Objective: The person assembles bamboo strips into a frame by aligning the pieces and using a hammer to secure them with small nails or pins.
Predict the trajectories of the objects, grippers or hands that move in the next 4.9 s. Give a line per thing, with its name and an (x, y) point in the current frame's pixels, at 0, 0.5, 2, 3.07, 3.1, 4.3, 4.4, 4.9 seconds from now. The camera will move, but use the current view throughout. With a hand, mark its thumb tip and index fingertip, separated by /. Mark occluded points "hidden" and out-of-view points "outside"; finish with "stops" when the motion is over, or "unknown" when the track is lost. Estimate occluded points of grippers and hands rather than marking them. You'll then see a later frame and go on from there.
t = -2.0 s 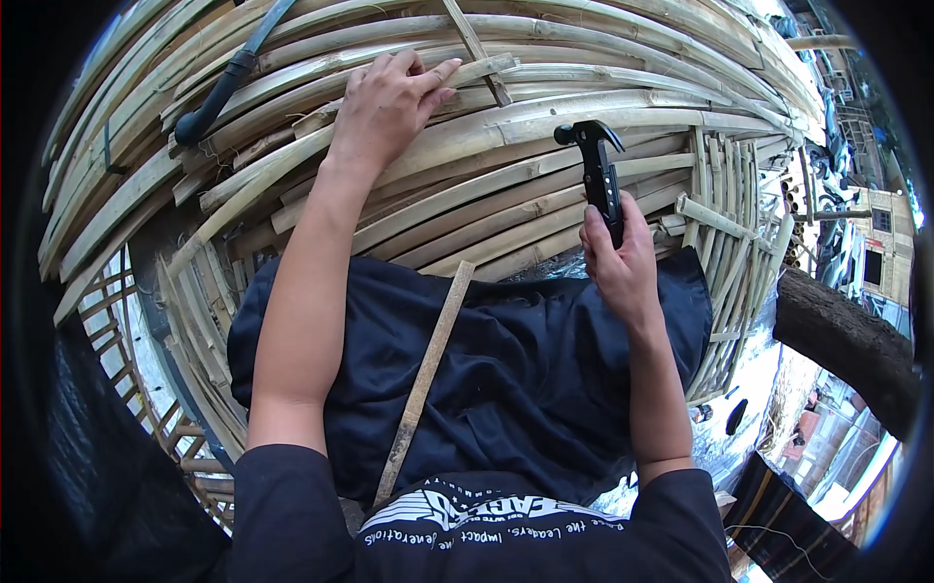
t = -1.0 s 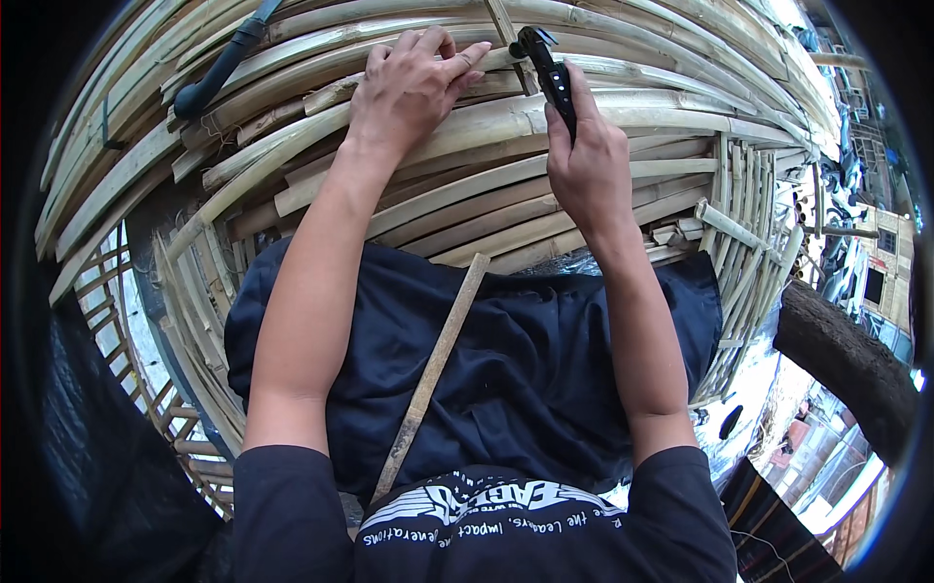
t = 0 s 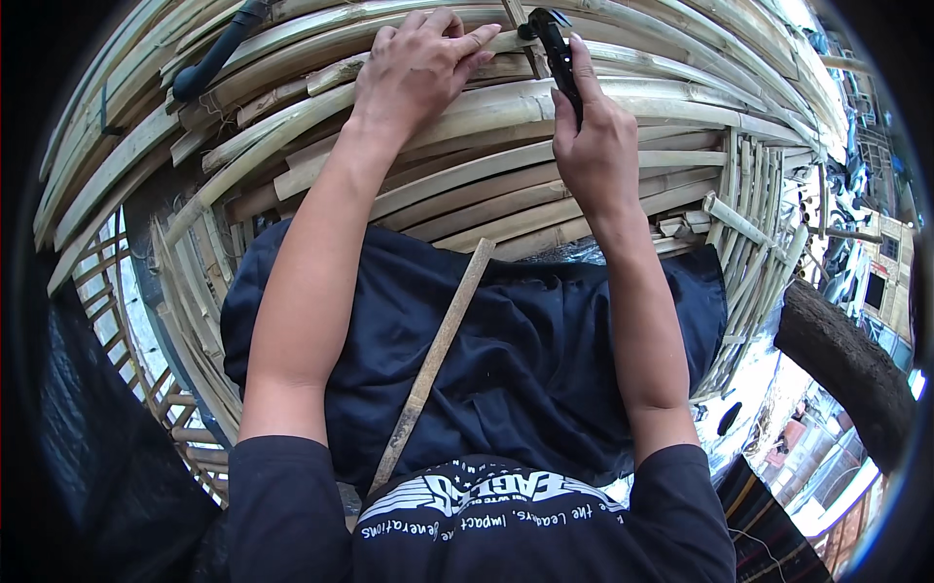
black claw hammer multitool: (559, 58) (565, 55) (657, 186) (635, 100) (640, 96) (602, 72) (599, 72) (591, 62)
frame of crossed bamboo strips: (347, 98) (347, 98) (354, 93) (365, 100) (372, 98) (373, 113) (362, 108) (362, 119)
left hand: (493, 58)/(501, 28) (493, 50)/(494, 26) (480, 57)/(466, 25) (466, 58)/(456, 45) (466, 58)/(459, 46) (482, 64)/(463, 52) (480, 61)/(462, 47) (474, 65)/(453, 54)
right hand: (557, 95)/(580, 34) (563, 94)/(586, 33) (637, 208)/(667, 174) (628, 132)/(653, 97) (628, 120)/(653, 87) (602, 95)/(623, 49) (599, 96)/(620, 51) (580, 102)/(604, 62)

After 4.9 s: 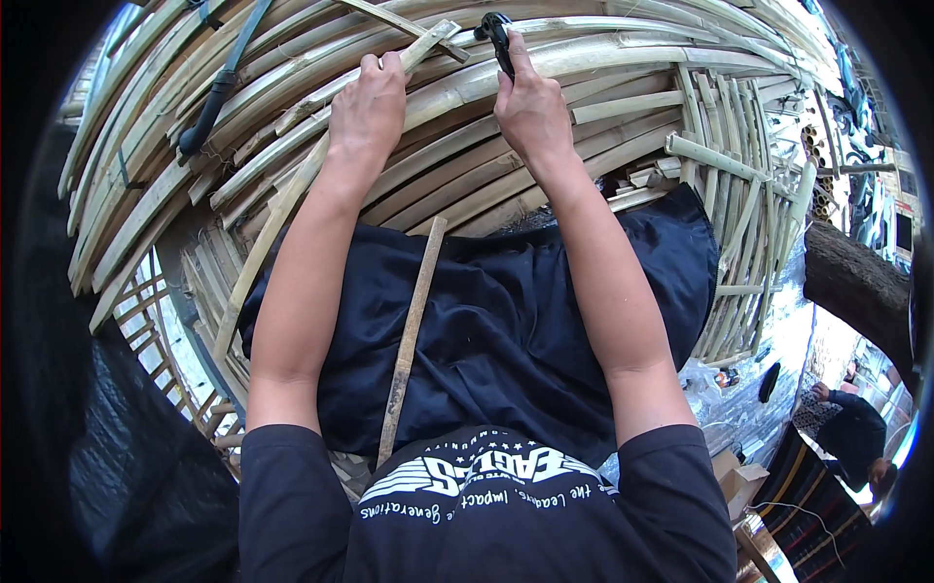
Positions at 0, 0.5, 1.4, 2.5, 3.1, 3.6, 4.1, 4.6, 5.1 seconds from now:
black claw hammer multitool: (501, 42) (491, 40) (500, 61) (806, 246) (661, 103) (558, 21) (551, 0) (677, 112) (697, 142)
frame of crossed bamboo strips: (327, 143) (294, 136) outside outside (220, 280) (255, 115) (305, 44) (300, 37) (267, 131)
left hand: (405, 77)/(386, 73) (389, 72)/(371, 65) outside outside (268, 157)/(337, 136) (328, 46)/(316, 3) (368, 5)/outside (324, 25)/outside (605, 381)/(611, 342)
right hand: (502, 80)/(514, 38) (497, 76)/(507, 31) (500, 86)/(514, 42) (697, 335)/(773, 197) (611, 168)/(674, 109) (560, 78)/(582, 24) (546, 35)/outside (656, 125)/(682, 117) (679, 146)/(684, 147)

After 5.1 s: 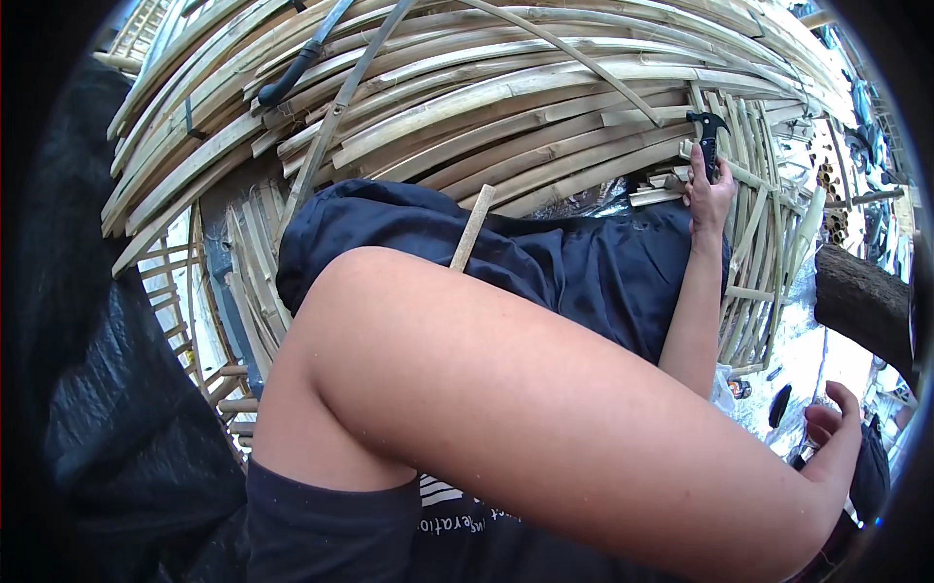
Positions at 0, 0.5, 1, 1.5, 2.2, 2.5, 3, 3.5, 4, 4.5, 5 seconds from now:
black claw hammer multitool: (709, 146) (720, 149) (723, 161) (723, 150) (705, 148) (692, 150) (681, 151) (683, 154) (684, 154) (687, 156) (678, 157)
single narrow bamboo strip: (466, 248) (466, 248) (466, 248) (453, 315) (473, 329) (454, 311) (427, 228) (421, 232) (416, 233) stops
left hand: (634, 302)/(637, 265) (614, 448)/(640, 431) (595, 478)/(626, 490) (474, 334)/(450, 298) (481, 340)/(473, 310) (466, 311)/(463, 272) (430, 182)/(442, 156) (417, 179)/(435, 167) (417, 182)/(429, 169) (420, 184)/(428, 171) (424, 186)/(429, 171)
right hand: (693, 146)/(699, 152) (705, 144)/(709, 151) (708, 152)/(709, 164) (708, 152)/(701, 147) (698, 164)/(691, 168) (684, 159)/(678, 157) (678, 162)/(675, 164) (680, 167)/(676, 168) (681, 169)/(677, 169) (682, 171)/(678, 169) (671, 172)/(673, 165)

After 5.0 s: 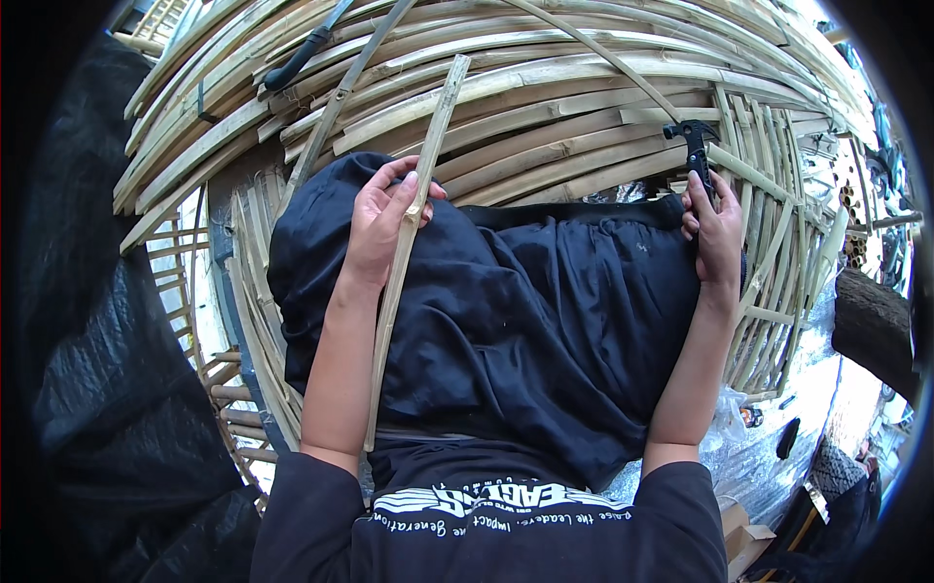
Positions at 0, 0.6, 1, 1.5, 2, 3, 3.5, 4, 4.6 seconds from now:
single narrow bamboo strip: (407, 233) (412, 267) stops
left hand: (415, 175)/(424, 161) (433, 198)/(407, 150) (285, 157)/(275, 145) (276, 212)/(282, 195) (287, 217)/(280, 202) (280, 176)/(265, 158) (439, 102)/(437, 99) (442, 105)/(439, 106) (444, 109)/(442, 108)

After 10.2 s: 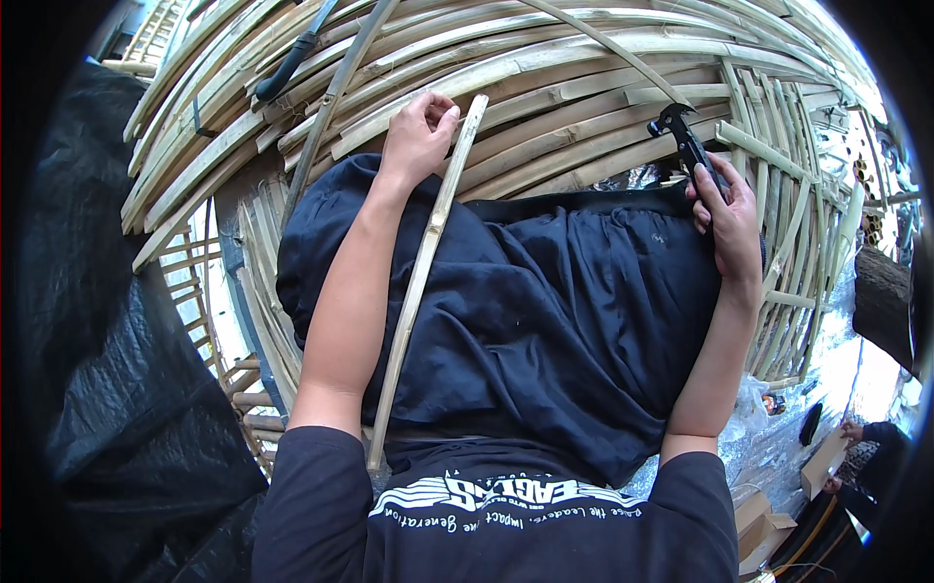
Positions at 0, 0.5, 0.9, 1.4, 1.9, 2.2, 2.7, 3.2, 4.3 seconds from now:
black claw hammer multitool: (689, 144) (688, 145) (686, 146) (686, 147) (685, 147) (685, 148) (684, 148) (705, 47) outside
single narrow bamboo strip: (420, 270) (420, 270) (420, 270) (420, 270) (422, 268) (428, 266) (428, 262) (439, 262) (452, 248)

